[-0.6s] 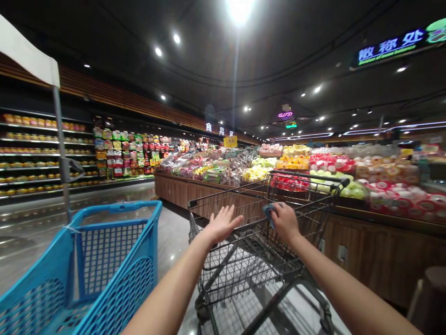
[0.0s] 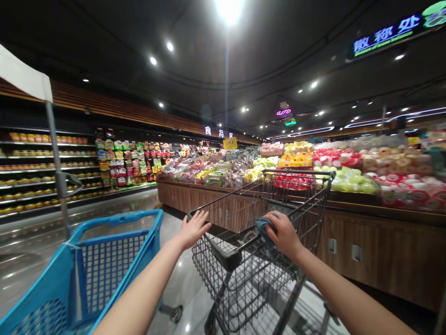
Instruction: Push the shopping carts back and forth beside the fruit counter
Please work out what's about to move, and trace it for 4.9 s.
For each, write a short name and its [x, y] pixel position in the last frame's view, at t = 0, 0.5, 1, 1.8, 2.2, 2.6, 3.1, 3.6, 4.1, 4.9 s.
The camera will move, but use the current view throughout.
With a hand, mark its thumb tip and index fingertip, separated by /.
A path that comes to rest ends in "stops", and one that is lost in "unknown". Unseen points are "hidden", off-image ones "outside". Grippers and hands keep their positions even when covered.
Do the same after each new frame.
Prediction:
black wire shopping cart: [256, 247] [265, 252] [280, 254] [284, 268] [291, 274] [301, 274] [278, 264] [272, 261] [264, 253] [246, 254]
blue-gray cleaning cloth: [264, 227] [305, 221] [330, 267] [353, 287] [349, 281] [369, 282] [334, 270] [313, 266] [296, 256] [253, 281]
left hand: [210, 223]/[208, 213] [253, 265]/[249, 230] [279, 271]/[271, 231] [258, 259]/[248, 231] [275, 269]/[257, 249] [297, 293]/[272, 250] [268, 274]/[254, 244] [270, 279]/[259, 244] [259, 250]/[249, 227] [231, 237]/[226, 225]
right hand: [265, 223]/[261, 220] [306, 214]/[301, 215] [336, 264]/[321, 253] [297, 267]/[292, 255] [311, 280]/[306, 263] [339, 286]/[331, 268] [312, 287]/[303, 270] [300, 279]/[297, 250] [291, 288]/[275, 278] [246, 310]/[235, 309]

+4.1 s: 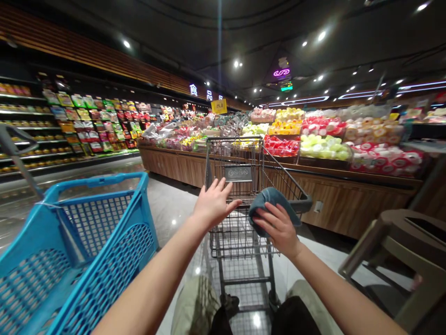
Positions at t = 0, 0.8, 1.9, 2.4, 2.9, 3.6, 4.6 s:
black wire shopping cart: [245, 205] [229, 207] [227, 207] [230, 203] [234, 203] [233, 203] [239, 205]
blue-gray cleaning cloth: [272, 206] [234, 227] hidden [235, 208] [249, 244] [238, 242] [275, 198]
left hand: [241, 202]/[233, 185] [217, 194]/[212, 184] [211, 185]/[207, 174] [206, 187]/[203, 171] [207, 191]/[206, 179] [205, 191]/[204, 179] [219, 196]/[219, 185]
right hand: [265, 228]/[253, 222] [227, 246]/[219, 246] unknown

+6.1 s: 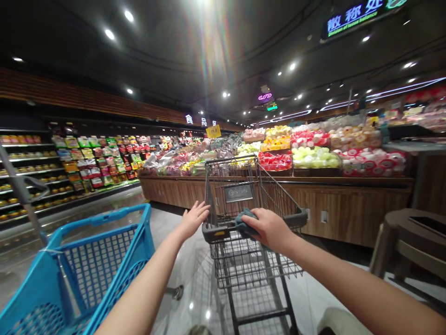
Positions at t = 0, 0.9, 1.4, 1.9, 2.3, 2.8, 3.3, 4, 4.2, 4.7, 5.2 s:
black wire shopping cart: [248, 225] [261, 229] [245, 229] [235, 225] [233, 227] stops
blue-gray cleaning cloth: [245, 222] [306, 208] [287, 214] [304, 202] [259, 200] [296, 192] [258, 200] [269, 196] [256, 198] [300, 192] [248, 200]
left hand: [209, 211]/[212, 206] [253, 221]/[254, 217] [258, 217]/[259, 208] [198, 203]/[200, 201] [212, 206]/[214, 206] [199, 209]/[199, 203] [197, 205]/[199, 202] [210, 202]/[207, 208] [208, 203]/[208, 205] stops
right hand: [248, 230]/[242, 219] [307, 199]/[301, 196] [288, 210]/[285, 204] [303, 201]/[302, 199] [258, 200]/[262, 198] [296, 189]/[298, 192] [258, 203]/[258, 197] [267, 197]/[269, 193] [253, 200]/[254, 196] [302, 190]/[302, 189] [245, 201]/[247, 198]

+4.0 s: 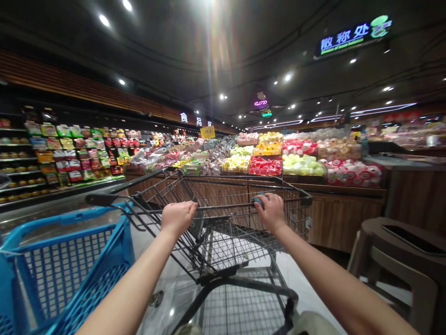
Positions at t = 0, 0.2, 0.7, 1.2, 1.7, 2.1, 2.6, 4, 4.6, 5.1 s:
blue-gray cleaning cloth: [257, 201] [244, 202] [288, 198] [236, 204] [290, 200] [290, 198] [235, 205] [247, 205] [260, 205] [218, 206]
left hand: [197, 204]/[195, 210] [195, 205]/[195, 207] [197, 205]/[198, 205] [193, 205]/[195, 205] [190, 207]/[189, 211] [182, 210]/[180, 205] [177, 209]/[177, 198] [171, 205]/[173, 198] [176, 205]/[180, 201] [173, 207]/[177, 200]
right hand: [256, 202]/[257, 198] [242, 204]/[243, 200] [289, 196]/[289, 195] [234, 205]/[236, 202] [291, 198]/[291, 197] [291, 196]/[293, 197] [234, 206]/[236, 203] [252, 209]/[251, 201] [261, 202]/[262, 198] [220, 215]/[217, 204]

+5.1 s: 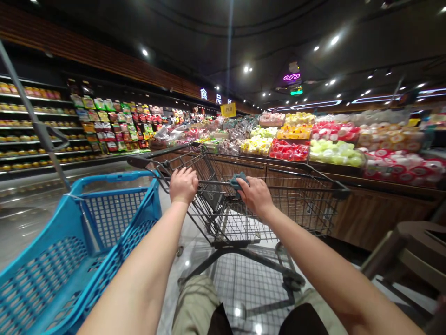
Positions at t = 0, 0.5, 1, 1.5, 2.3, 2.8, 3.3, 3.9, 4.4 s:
black wire shopping cart: [238, 208] [240, 209] [241, 212] [242, 208] [234, 203] [235, 201] [240, 204] [244, 199] [246, 197]
blue-gray cleaning cloth: [238, 181] [306, 188] [247, 184] [294, 190] [248, 190] [259, 190] [267, 194] [248, 186] [303, 191]
left hand: [196, 177]/[199, 172] [199, 177]/[202, 173] [200, 177]/[204, 173] [200, 176]/[204, 175] [199, 177]/[203, 174] [200, 176]/[204, 174] [197, 174]/[200, 175] [212, 172]/[214, 174] [216, 170]/[218, 172]
right hand: [240, 190]/[238, 180] [309, 190]/[308, 183] [247, 192]/[244, 180] [302, 196]/[297, 183] [259, 198]/[251, 194] [258, 193]/[261, 177] [272, 197]/[264, 193] [239, 193]/[236, 190] [306, 192]/[305, 186]

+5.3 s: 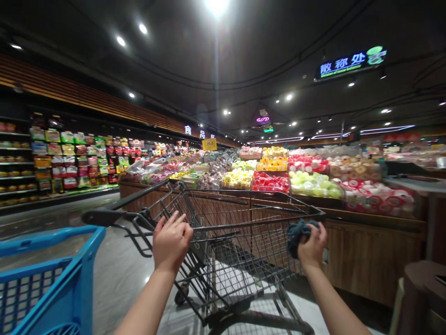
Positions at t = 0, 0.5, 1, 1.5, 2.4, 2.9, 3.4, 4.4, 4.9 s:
black wire shopping cart: [222, 259] [221, 261] [219, 263] [212, 269] [205, 282] [208, 284] [212, 279] [210, 288] [208, 287]
blue-gray cleaning cloth: [298, 235] [255, 250] [290, 228] [232, 238] [262, 246] [291, 239] [213, 249] [261, 245] [233, 255]
left hand: [189, 226]/[191, 231] [188, 227]/[190, 235] [175, 229]/[179, 234] [169, 232]/[173, 240] [146, 239]/[147, 249] [164, 232]/[168, 221] [172, 231]/[177, 237] [167, 236]/[173, 241] [160, 236]/[165, 239]
right hand: [305, 234]/[305, 226] [251, 257]/[242, 249] [284, 222]/[282, 216] [235, 226]/[241, 231] [267, 235]/[270, 237] [288, 225]/[289, 232] [218, 235]/[223, 236] [264, 230]/[266, 237] [241, 244]/[241, 238]

